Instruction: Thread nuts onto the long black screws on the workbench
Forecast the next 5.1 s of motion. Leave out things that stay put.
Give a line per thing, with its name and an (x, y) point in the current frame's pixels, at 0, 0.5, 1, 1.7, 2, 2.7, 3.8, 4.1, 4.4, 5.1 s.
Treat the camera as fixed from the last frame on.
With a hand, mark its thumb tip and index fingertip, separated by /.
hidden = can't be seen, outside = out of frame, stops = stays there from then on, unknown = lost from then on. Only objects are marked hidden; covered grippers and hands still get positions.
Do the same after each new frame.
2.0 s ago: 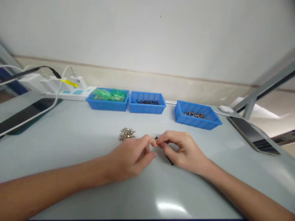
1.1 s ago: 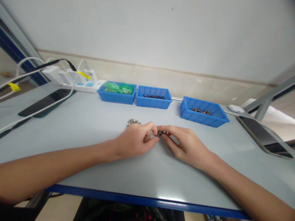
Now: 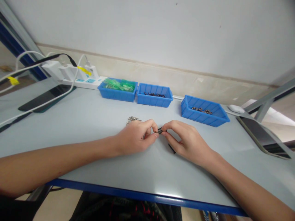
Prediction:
left hand: (156, 135)/(155, 134) (155, 135)/(155, 129) (157, 133)/(154, 129) (155, 131)/(154, 128) (156, 130)/(154, 128) (155, 131)/(155, 131) (154, 133)/(153, 133) (154, 133)/(153, 134) (155, 131)/(154, 130) (156, 133)/(155, 130)

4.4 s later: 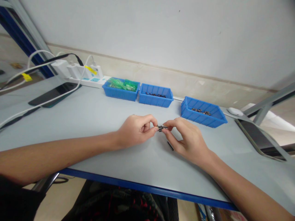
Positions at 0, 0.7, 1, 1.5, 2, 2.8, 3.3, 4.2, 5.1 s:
long black screw: (163, 127) (161, 127) (163, 127) (161, 127) (178, 98) hidden hidden hidden hidden
long black screw: hidden hidden hidden hidden (159, 129) (159, 129) (153, 129) (152, 117) (151, 116)
small silver nut: (158, 126) (158, 127) (158, 127) (158, 127) (175, 99) hidden hidden hidden hidden
left hand: (155, 128)/(154, 127) (156, 130)/(156, 127) (156, 129)/(155, 129) (156, 129)/(155, 128) (154, 128)/(154, 126) (144, 119)/(144, 121) (149, 128)/(152, 125) (147, 116)/(154, 114) (148, 119)/(149, 116)
right hand: (165, 130)/(164, 129) (166, 127)/(165, 130) (164, 131)/(164, 129) (164, 130)/(164, 131) (178, 102)/(175, 105) (165, 128)/(159, 128) (160, 129)/(155, 126) (154, 122)/(153, 119) (153, 118)/(153, 121)

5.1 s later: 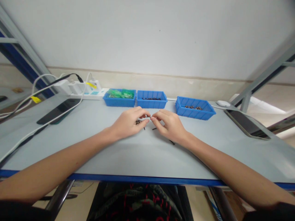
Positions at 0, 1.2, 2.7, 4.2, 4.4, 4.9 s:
left hand: (148, 120)/(149, 118) (145, 121)/(145, 122) stops
right hand: (152, 119)/(152, 121) (150, 122)/(149, 121) (152, 121)/(149, 122) (157, 125)/(145, 120) (152, 122)/(148, 121) (151, 119)/(151, 122)

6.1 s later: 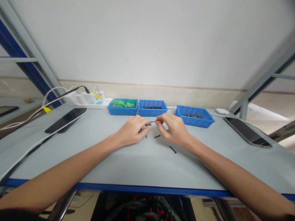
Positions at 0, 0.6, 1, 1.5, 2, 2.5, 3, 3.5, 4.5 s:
left hand: (149, 129)/(150, 127) (147, 135)/(147, 137) (152, 132)/(154, 134) (150, 127)/(151, 126) (157, 136)/(156, 131) (154, 138)/(151, 139) (154, 135)/(155, 133) (153, 135)/(154, 136) (155, 135)/(153, 142)
right hand: (158, 122)/(157, 123) (167, 110)/(168, 115) (159, 118)/(162, 125) (154, 134)/(153, 130) (159, 136)/(157, 137) (159, 138)/(157, 140) (159, 135)/(159, 137) stops

